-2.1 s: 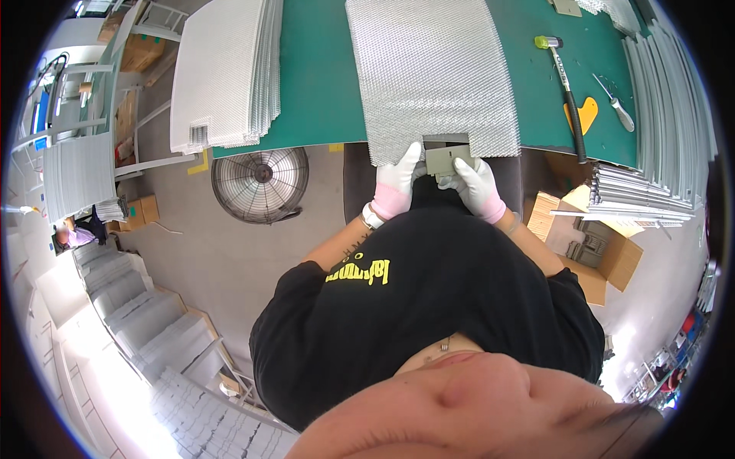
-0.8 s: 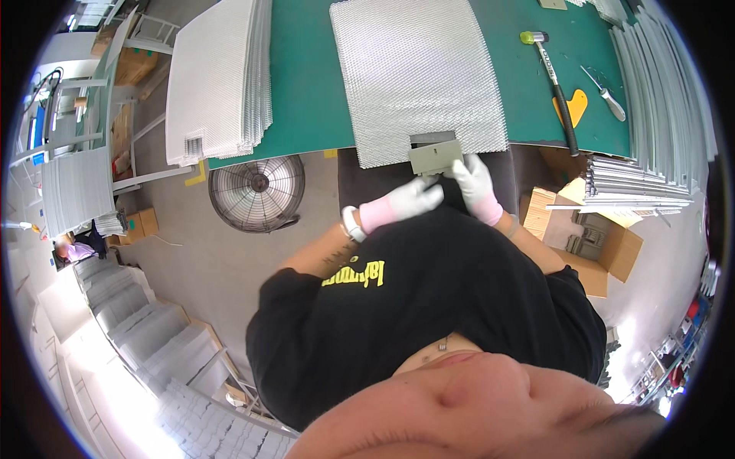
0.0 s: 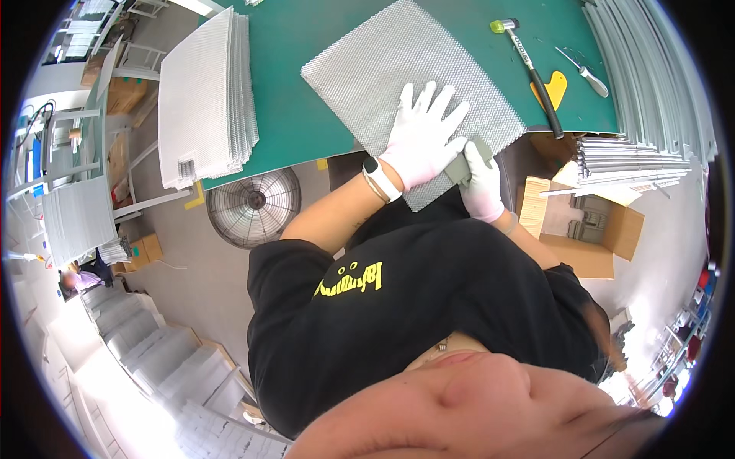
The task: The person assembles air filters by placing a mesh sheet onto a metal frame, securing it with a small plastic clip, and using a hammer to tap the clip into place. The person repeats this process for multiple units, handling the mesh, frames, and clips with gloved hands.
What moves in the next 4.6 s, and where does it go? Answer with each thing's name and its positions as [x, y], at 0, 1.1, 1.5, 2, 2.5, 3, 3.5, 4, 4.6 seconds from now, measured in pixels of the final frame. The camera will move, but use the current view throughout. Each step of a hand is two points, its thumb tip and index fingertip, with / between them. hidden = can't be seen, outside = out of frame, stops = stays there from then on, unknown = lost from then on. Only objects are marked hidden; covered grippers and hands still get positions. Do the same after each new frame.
layered silver mesh panel: [411, 98] [417, 72] [426, 58] [413, 34] [413, 34] [413, 34] [407, 60] [387, 19] [388, 17]
grey plastic clip: [469, 161] [433, 142] [437, 132] [419, 88] [419, 88] [419, 88] [401, 127] [391, 68] [391, 66]
aluminium frame strip: hidden hidden [605, 180] [580, 180] [459, 229] [432, 224] [490, 119] [486, 193] [485, 200]
left hand: [461, 141]/[464, 104] [329, 44]/[327, 31] [421, 143]/[425, 105] [477, 206]/[487, 169] [169, 191]/[210, 148] [360, 143]/[322, 115] [442, 118]/[464, 113] [445, 52]/[453, 47] [450, 50]/[453, 44]
right hand: [471, 146]/[460, 146] [473, 68]/[494, 52] [568, 185]/[571, 192] [526, 163]/[521, 173] [671, 218]/[668, 213] [499, 21]/[483, 27] [481, 142]/[493, 105] [483, 117]/[476, 84] [475, 132]/[480, 99]

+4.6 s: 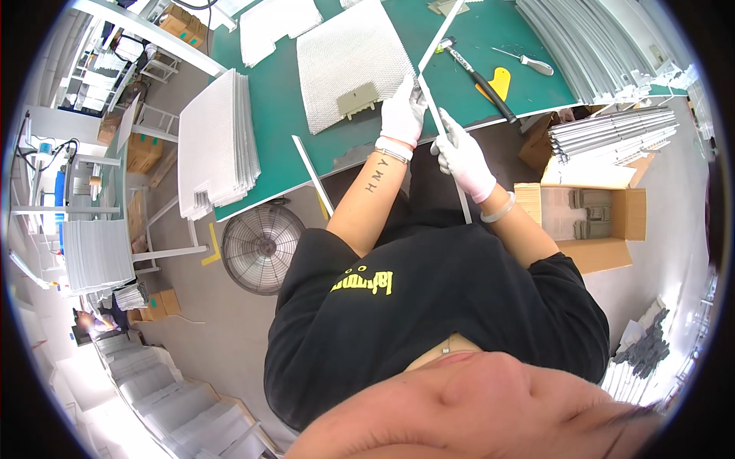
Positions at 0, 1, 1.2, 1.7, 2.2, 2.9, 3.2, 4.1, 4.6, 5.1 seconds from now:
layered silver mesh panel: [354, 63] [358, 70] [350, 71] [354, 39] [252, 65] outside outside [342, 36] [354, 64] [358, 111]
grey plastic clip: [357, 100] [367, 110] [364, 110] [372, 97] [305, 162] [312, 46] [332, 31] [342, 80] [351, 100] [301, 61]
aluminium frame strip: [463, 201] [471, 175] [469, 173] [477, 164] [434, 178] [365, 136] [366, 118] [355, 103] [364, 109] [339, 89]
left hand: [405, 79]/[408, 73] [321, 136]/[317, 126] [308, 123]/[311, 106] [309, 125]/[274, 102] [233, 204]/[233, 189] [223, 94]/[205, 73] [255, 67]/[246, 53] [264, 91]/[257, 89] [278, 101]/[260, 80] [294, 217]/[334, 185]
right hand: [438, 139]/[439, 113] [416, 87]/[420, 86] [412, 89]/[417, 89] [441, 74]/[438, 71] [380, 112]/[360, 78] [410, 7]/outside [419, 4]/outside [438, 5]/[454, 15] [437, 19]/[431, 10] [511, 111]/[524, 105]

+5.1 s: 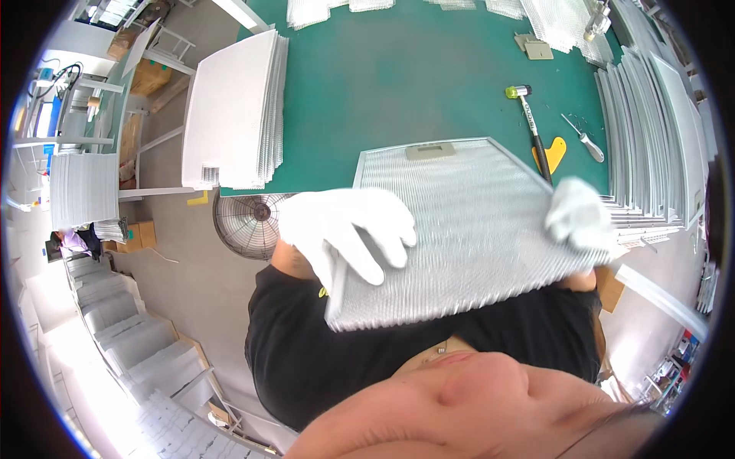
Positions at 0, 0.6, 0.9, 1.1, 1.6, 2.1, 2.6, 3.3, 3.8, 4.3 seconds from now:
layered silver mesh panel: [459, 227] [463, 218] [455, 148] [466, 209] [459, 237] [457, 238] [450, 119] [442, 86] [459, 79] [456, 99]
grey plastic clip: [431, 150] [441, 141] [440, 137] [439, 135] [435, 148] [435, 148] [432, 143] [426, 134] [451, 145] [453, 157]
aluminium frame strip: [427, 142] [437, 134] [434, 128] [434, 129] [433, 137] [433, 137] [450, 133] [429, 138] [451, 152] [452, 162]
left hand: [335, 270]/[386, 251] [339, 226]/[373, 206] [364, 192]/[345, 166] [376, 250]/[384, 239] [384, 180]/[400, 158] [381, 171]/[393, 150] [360, 148]/[337, 120] [324, 80]/[311, 91] [323, 50]/[328, 39] [333, 82]/[342, 59]
right hand: [574, 256]/[584, 240] [579, 245]/[575, 227] [601, 146]/[580, 129] [593, 225]/[587, 212] [564, 276]/[567, 254] [567, 273]/[571, 254] [555, 126]/[580, 95] [585, 68]/[609, 40] [572, 70]/[598, 20] [602, 95]/[587, 58]

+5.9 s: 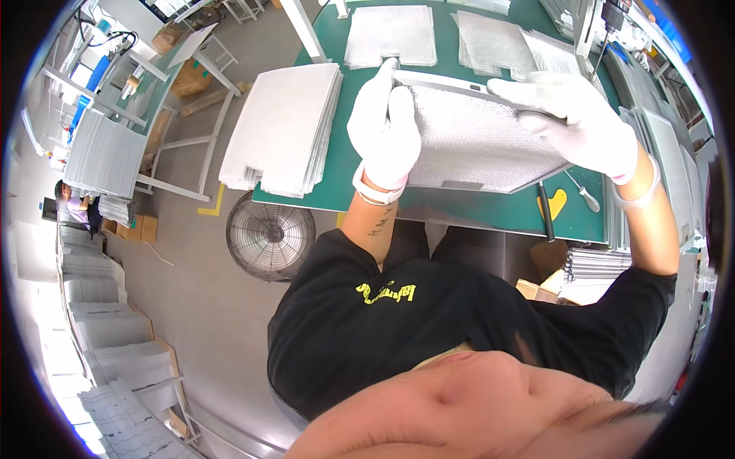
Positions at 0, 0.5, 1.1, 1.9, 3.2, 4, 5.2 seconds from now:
layered silver mesh panel: [471, 140] [473, 143] [495, 148] [431, 115] [437, 115] [434, 111] [433, 108]
grey plastic clip: [462, 185] [464, 185] [423, 142] [375, 101] [385, 99] [379, 94] [384, 92]
aluminium frame strip: [462, 190] [463, 189] [481, 156] [442, 88] [449, 89] [441, 81] [419, 66]
mallet with green-tipped head: [543, 201] [543, 201] [547, 179] [583, 179] [550, 198] [541, 197] [541, 197]
orange electric screwdriver with grey screw feeder: hidden hidden hidden hidden hidden [567, 76] [540, 79]
left hand: [399, 88]/[388, 61] [417, 97]/[403, 76] [528, 128]/[560, 121] [531, 150]/[521, 130] [542, 146]/[519, 136] [544, 141]/[528, 137] [545, 140]/[542, 125]
right hand: [531, 121]/[498, 89] [536, 117]/[505, 91] [545, 189]/[551, 175] [603, 210]/[607, 173] [553, 205]/[558, 177] unknown

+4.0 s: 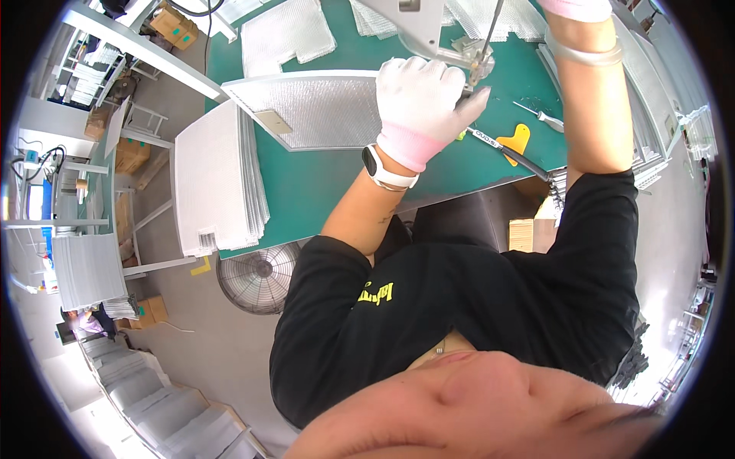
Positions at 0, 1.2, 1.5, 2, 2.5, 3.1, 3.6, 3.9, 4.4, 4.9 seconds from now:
layered silver mesh panel: [339, 110] [334, 109] [338, 109] [344, 177] [397, 202] [442, 235] [444, 237] [454, 235] [456, 234] [435, 218]
grey plastic clip: [273, 120] [273, 119] [277, 123] [282, 146] [380, 157] hidden hidden hidden hidden hidden
aluminium frame strip: [333, 75] [296, 73] [329, 77] [380, 141] [378, 141] [432, 215] [435, 228] [455, 247] [457, 250] [426, 206]
orange electric screwdriver with grey screw feeder: [471, 9] [422, 36] [493, 34] [447, 8] [451, 15] [438, 60] [427, 85] [434, 76] [451, 59] [470, 8]
left hand: [477, 90]/[455, 94] [476, 91]/[467, 75] [472, 95]/[468, 80] [403, 245]/[392, 248] [363, 173]/[342, 148] [424, 210]/[410, 200] [425, 224]/[415, 214] [438, 226]/[442, 198] [441, 224]/[439, 194] [424, 197]/[408, 184]

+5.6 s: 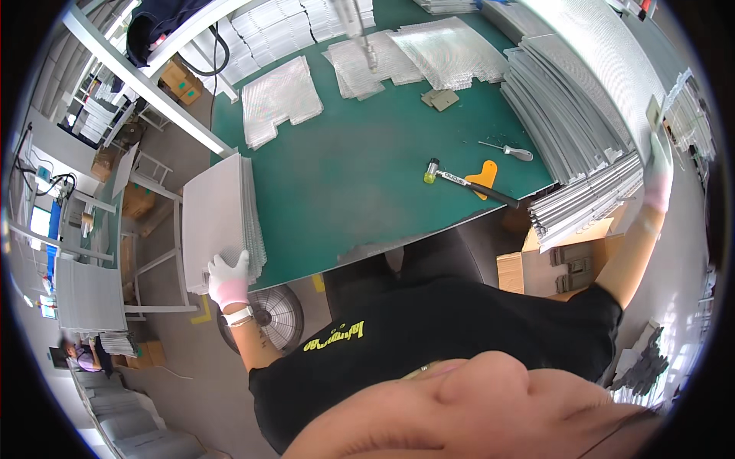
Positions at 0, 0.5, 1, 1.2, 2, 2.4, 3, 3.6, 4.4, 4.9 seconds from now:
layered silver mesh panel: [603, 63] [568, 67] stops
grey plastic clip: [653, 112] [629, 118] hidden hidden hidden hidden hidden hidden hidden hidden
aluminium frame strip: [655, 101] [576, 73] stops
notched silver mesh sheet: [215, 220] [167, 194] [342, 190] stops
notched silver mesh sheet: [279, 100] [279, 100] [279, 100] [279, 100] [279, 100] [279, 100] [279, 100] [259, 105] [276, 98] [268, 89]
left hand: [245, 254]/[215, 257] [167, 261]/[166, 251] [373, 203]/[358, 195] [295, 133]/[282, 134] [277, 128]/[261, 128] [270, 125]/[259, 125] [274, 134]/[267, 132] [243, 108]/[243, 109] [247, 121]/[245, 123] [228, 106]/[226, 101]
right hand: [655, 133]/[651, 121] [606, 134]/[614, 118] [388, 190]/[370, 177] [390, 183]/[369, 176] [389, 185]/[369, 178] [387, 186]/[369, 179] stops

